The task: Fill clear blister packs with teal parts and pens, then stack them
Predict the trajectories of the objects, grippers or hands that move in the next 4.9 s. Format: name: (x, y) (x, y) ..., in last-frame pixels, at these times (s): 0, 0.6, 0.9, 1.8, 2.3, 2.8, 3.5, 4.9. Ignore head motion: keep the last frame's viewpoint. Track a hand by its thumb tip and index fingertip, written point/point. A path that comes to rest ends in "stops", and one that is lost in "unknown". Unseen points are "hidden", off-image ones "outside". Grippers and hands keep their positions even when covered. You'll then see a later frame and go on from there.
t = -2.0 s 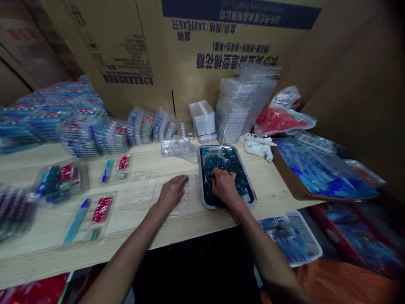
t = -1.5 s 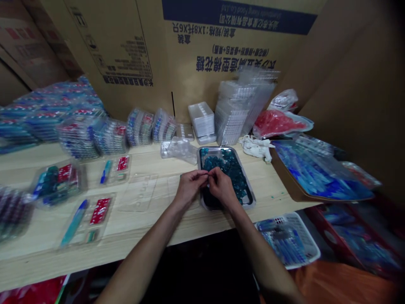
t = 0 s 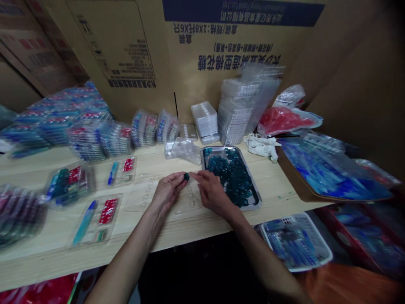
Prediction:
small teal square piece: hidden hidden hidden (199, 177) (197, 186) (191, 186) (187, 180) hidden
left hand: (185, 176)/(184, 174) (186, 180)/(187, 178) (190, 184)/(193, 186) (197, 181)/(195, 174) (194, 188)/(199, 180) (189, 185)/(187, 181) (188, 189)/(192, 188) (210, 182)/(211, 175)
right hand: (202, 188)/(192, 175) (213, 183)/(207, 174) (216, 185)/(212, 180) (204, 184)/(198, 175) (202, 188)/(199, 186) (203, 185)/(198, 180) (205, 190)/(202, 186) (212, 182)/(210, 177)

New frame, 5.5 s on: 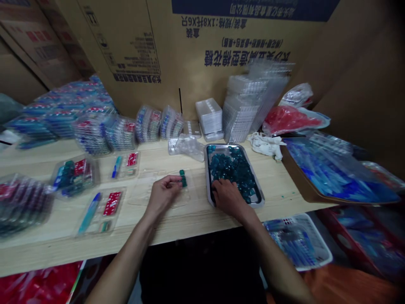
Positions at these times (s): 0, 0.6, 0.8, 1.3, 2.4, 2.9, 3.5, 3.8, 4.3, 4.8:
left hand: (183, 183)/(182, 179) (190, 192)/(191, 190) (187, 190)/(190, 185) (188, 188)/(189, 183) (187, 193)/(192, 192) (211, 181)/(210, 175) (201, 183)/(200, 176) (198, 181)/(196, 177) (194, 186)/(195, 183) (192, 186)/(193, 185)
right hand: (217, 192)/(215, 189) (215, 191)/(214, 189) (216, 189)/(215, 186) (192, 194)/(185, 189) (220, 195)/(213, 185) (213, 185)/(208, 178) (203, 182)/(197, 179) (199, 184)/(197, 180) (197, 187)/(194, 179) (195, 188)/(197, 186)

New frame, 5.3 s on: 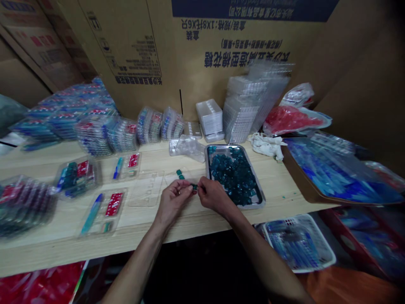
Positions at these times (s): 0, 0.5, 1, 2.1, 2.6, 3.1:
clear blister tray: (178, 186) (178, 186) (176, 190) (105, 216) (101, 224) (91, 232)
small teal square piece: (179, 172) (179, 172) (179, 172) (119, 188) (102, 202) (91, 210)
small teal square piece: (182, 177) (182, 177) (182, 177) (119, 194) (105, 207) (96, 216)
small teal square piece: (184, 184) (184, 184) (184, 184) (113, 202) (107, 213) (99, 222)
small teal square piece: hidden hidden hidden (91, 221) (93, 226) (81, 241)
small teal square piece: (195, 187) (189, 194) hidden hidden hidden hidden
left hand: (193, 188)/(192, 186) (188, 193)/(191, 192) (190, 203)/(196, 204) (78, 234)/(66, 226) (78, 236)/(74, 228) (95, 246)/(60, 240)
right hand: (200, 189)/(197, 190) (201, 191)/(194, 187) (199, 193)/(194, 192) (127, 190)/(124, 180) (102, 202)/(96, 199) (101, 204)/(97, 203)

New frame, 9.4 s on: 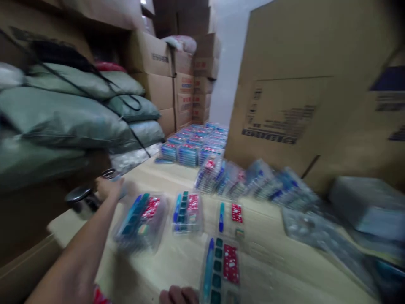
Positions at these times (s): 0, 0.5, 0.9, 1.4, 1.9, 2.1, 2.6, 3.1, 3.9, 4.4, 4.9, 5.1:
clear blister tray: hidden (288, 299) (288, 299) (287, 301) outside outside outside outside outside outside stops

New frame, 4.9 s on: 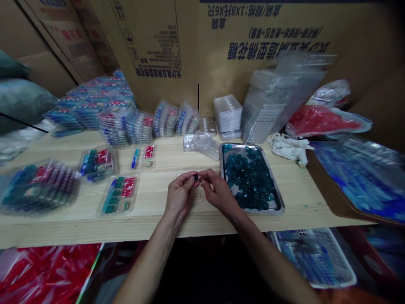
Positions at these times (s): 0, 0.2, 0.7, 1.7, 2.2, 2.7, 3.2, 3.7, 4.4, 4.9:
small teal square piece: (196, 177) (199, 176) (199, 191) (200, 191) (188, 169) (196, 170) hidden hidden hidden (191, 171)
small teal square piece: hidden hidden hidden hidden hidden hidden (253, 170) (205, 172) (205, 177) hidden
left hand: (199, 177)/(196, 172) (199, 178)/(197, 173) (199, 193)/(204, 187) (200, 194)/(202, 187) (186, 168)/(192, 167) (196, 169)/(201, 169) (199, 169)/(204, 168) (203, 172)/(203, 169) (205, 174)/(203, 171) (188, 168)/(186, 164)
right hand: (202, 180)/(198, 175) (199, 180)/(200, 180) (203, 194)/(201, 194) (204, 191)/(202, 194) (247, 175)/(244, 169) (246, 176)/(244, 168) (254, 169)/(249, 164) (208, 181)/(203, 168) (207, 182)/(205, 177) (241, 181)/(236, 173)

